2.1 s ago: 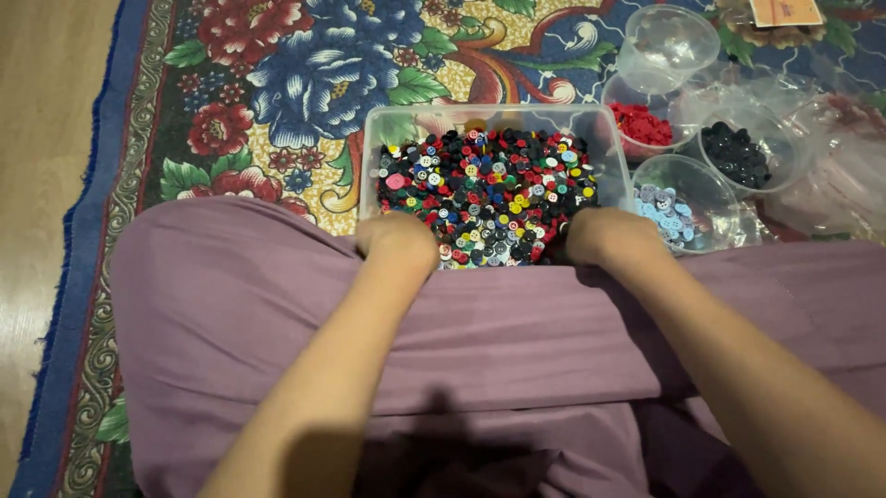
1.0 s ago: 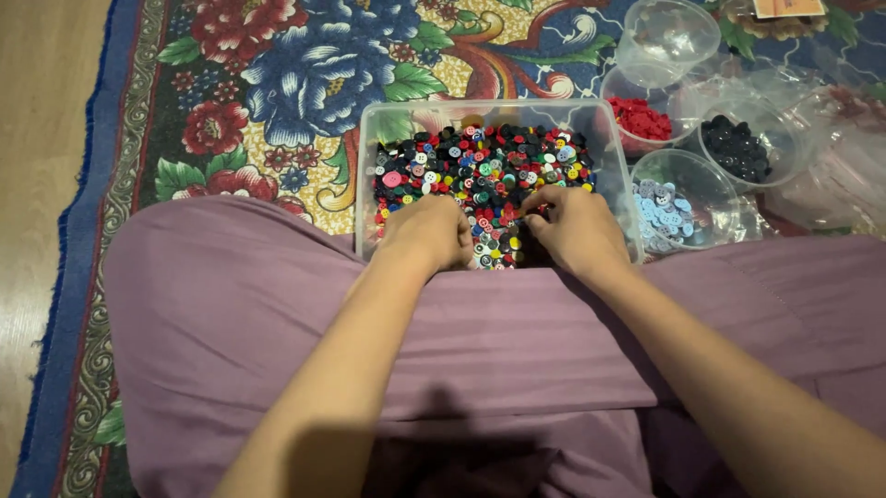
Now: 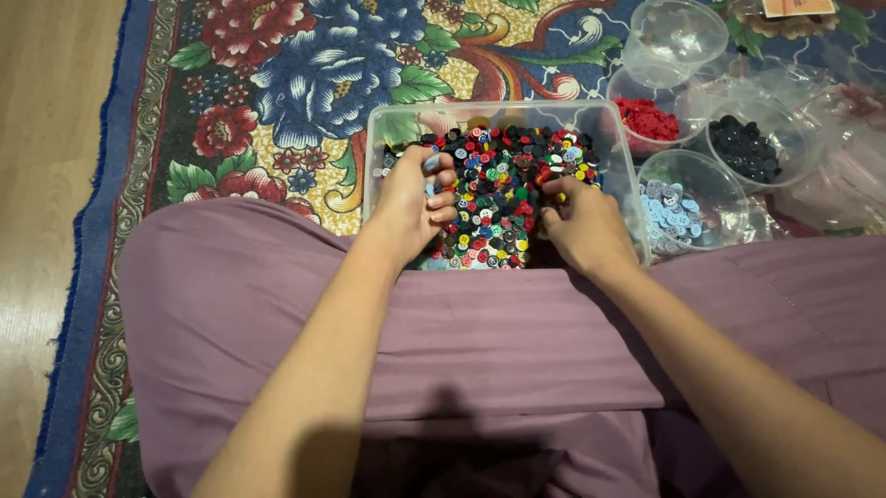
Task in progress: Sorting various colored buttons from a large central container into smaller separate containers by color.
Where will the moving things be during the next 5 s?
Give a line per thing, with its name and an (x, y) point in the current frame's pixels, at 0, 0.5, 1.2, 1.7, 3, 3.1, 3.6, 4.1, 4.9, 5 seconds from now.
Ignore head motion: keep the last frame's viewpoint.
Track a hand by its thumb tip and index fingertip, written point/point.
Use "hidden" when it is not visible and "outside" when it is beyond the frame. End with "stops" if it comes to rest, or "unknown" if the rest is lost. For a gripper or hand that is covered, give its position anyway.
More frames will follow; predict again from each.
left hand: (431, 147)/(445, 158) (483, 206)/(506, 194) (459, 220)/(478, 214) (457, 214)/(472, 219) (486, 235)/(501, 221) (480, 222)/(494, 197) (468, 226)/(468, 197) (472, 224)/(485, 212) (450, 220)/(448, 227) (445, 213)/(442, 218)
right hand: (546, 215)/(542, 192) (535, 214)/(526, 186) (546, 212)/(527, 183) (530, 234)/(509, 228) (579, 208)/(590, 190) (572, 214)/(580, 201) (573, 208)/(587, 201) (589, 198)/(597, 203) (552, 245)/(534, 212) (566, 212)/(562, 206)

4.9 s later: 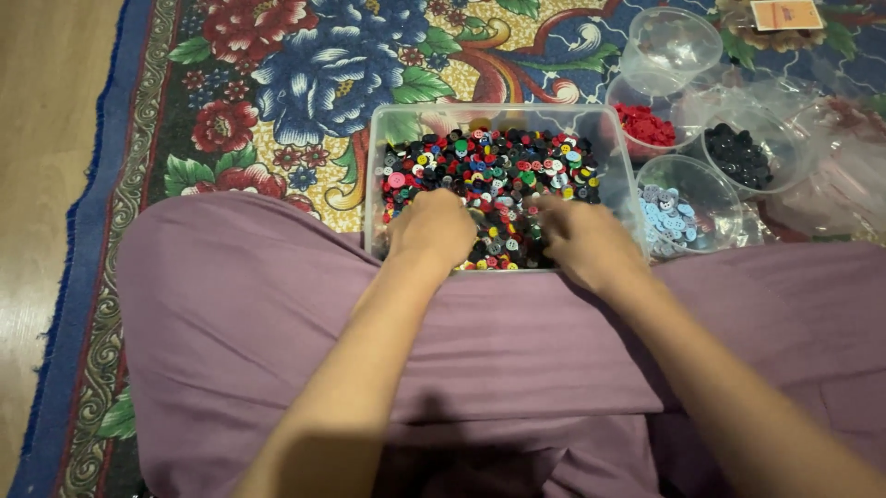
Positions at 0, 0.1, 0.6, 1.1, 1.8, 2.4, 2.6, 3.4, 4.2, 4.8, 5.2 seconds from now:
left hand: (450, 218)/(448, 225) (445, 211)/(442, 217) (448, 214)/(434, 177) (448, 217)/(440, 202) (451, 203)/(461, 197) (438, 191)/(412, 149) (434, 180)/(416, 160) (488, 222)/(502, 204) (483, 224)/(486, 207) (459, 195)/(426, 148) (497, 199)/(503, 212)
right hand: (551, 244)/(533, 211) (565, 212)/(560, 206) (536, 224)/(549, 191) (538, 219)/(546, 190) (538, 228)/(531, 205) (575, 194)/(593, 169) (580, 197)/(603, 176) (573, 204)/(583, 179) (579, 202)/(576, 186) stops

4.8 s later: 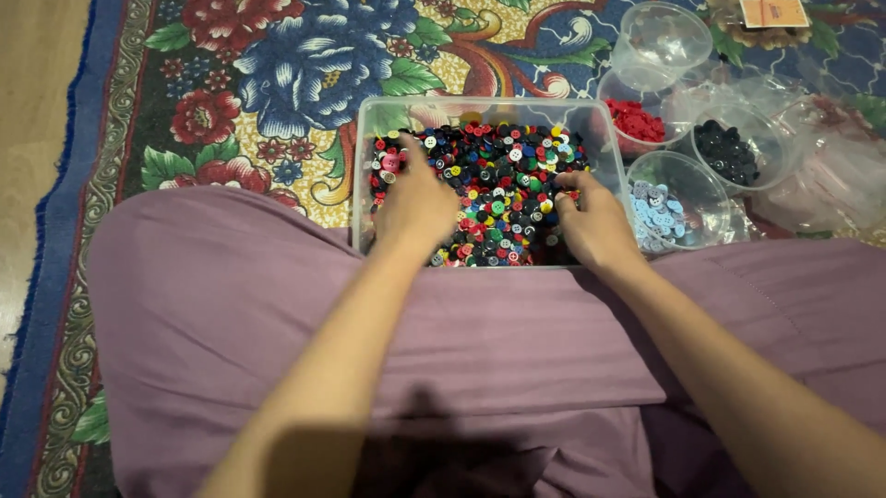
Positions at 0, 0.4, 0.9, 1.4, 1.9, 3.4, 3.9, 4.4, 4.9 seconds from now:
left hand: (439, 189)/(405, 141) (478, 193)/(484, 206) (437, 199)/(415, 179) (408, 167)/(373, 141) (481, 226)/(511, 212) (417, 189)/(378, 155) (442, 198)/(441, 168) (460, 192)/(481, 188) (482, 187)/(481, 188)
right hand: (561, 200)/(556, 184) (558, 199)/(550, 184) (555, 191)/(544, 195) (558, 197)/(557, 178) (572, 173)/(584, 150) (555, 160)/(540, 186) (570, 168)/(550, 165) (553, 171)/(538, 167) (557, 194)/(541, 191)

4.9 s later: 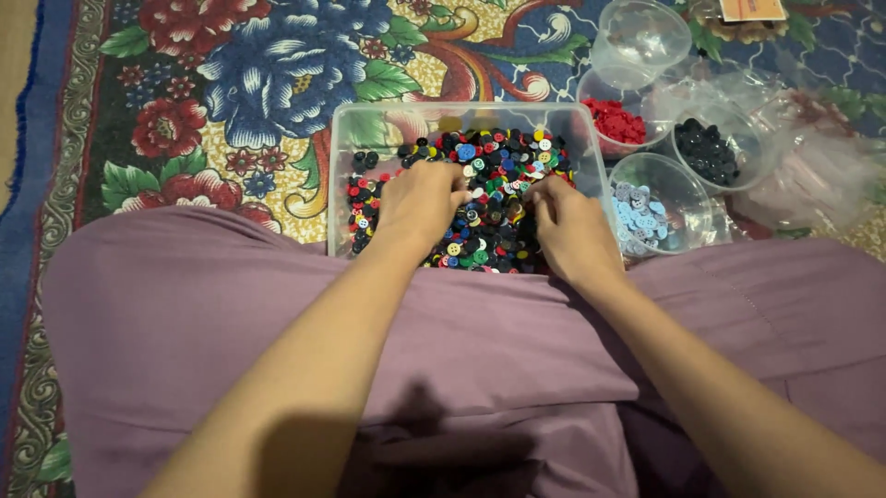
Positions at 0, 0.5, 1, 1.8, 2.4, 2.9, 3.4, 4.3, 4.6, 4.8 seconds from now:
left hand: (461, 196)/(461, 197) (471, 210)/(473, 201) (491, 204)/(492, 199) (466, 199)/(470, 198) (392, 133)/(397, 145) (393, 148)/(412, 140) (503, 208)/(510, 202) (450, 199)/(437, 180) (466, 213)/(462, 200) (428, 193)/(431, 172)
right hand: (537, 204)/(522, 200) (535, 205)/(520, 199) (515, 207)/(502, 189) (568, 176)/(555, 190) (580, 183)/(566, 214) (619, 136)/(614, 156) (569, 152)/(568, 195) (551, 164)/(552, 231) (549, 171)/(553, 233) (557, 184)/(549, 183)

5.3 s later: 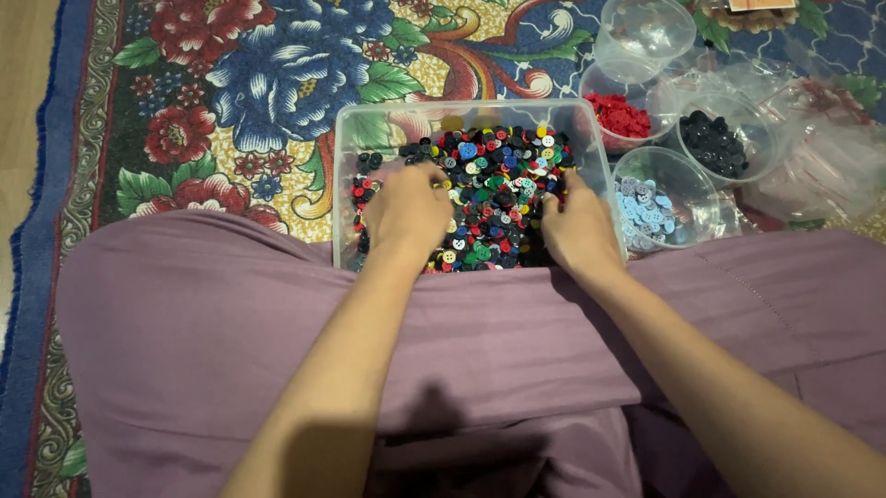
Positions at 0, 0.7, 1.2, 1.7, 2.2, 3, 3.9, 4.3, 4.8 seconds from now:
left hand: (435, 191)/(449, 190) (437, 185)/(441, 184) (469, 210)/(497, 190) (462, 181)/(468, 135) (493, 223)/(485, 220) (452, 203)/(472, 198) (500, 180)/(513, 176) (506, 184)/(511, 188) (503, 171)/(502, 162)
right hand: (550, 198)/(567, 174) (546, 197)/(554, 179) (530, 197)/(536, 170) (508, 209)/(490, 186) (549, 182)/(567, 152) (537, 186)/(533, 172) (545, 200)/(566, 181) (547, 186)/(548, 173) (541, 186)/(528, 179)

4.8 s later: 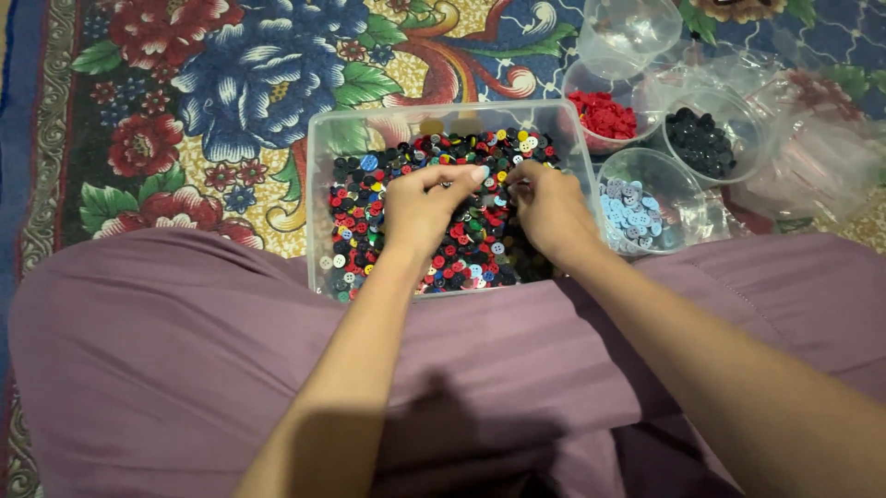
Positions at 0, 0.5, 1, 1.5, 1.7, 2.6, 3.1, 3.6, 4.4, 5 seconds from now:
left hand: (480, 177)/(478, 168) (411, 141)/(426, 173) (469, 209)/(476, 191) (410, 194)/(414, 185) (425, 188)/(433, 172) (418, 197)/(402, 190) (388, 205)/(370, 195) (383, 184)/(393, 185) (387, 141)/(394, 149) (677, 111)/(708, 152)
right hand: (520, 190)/(507, 183) (538, 174)/(552, 190) (505, 183)/(508, 171) (496, 203)/(484, 192) (501, 207)/(490, 198) (542, 206)/(545, 222) (598, 176)/(590, 196) (550, 171)/(533, 206) (551, 166)/(546, 216) (694, 132)/(654, 153)

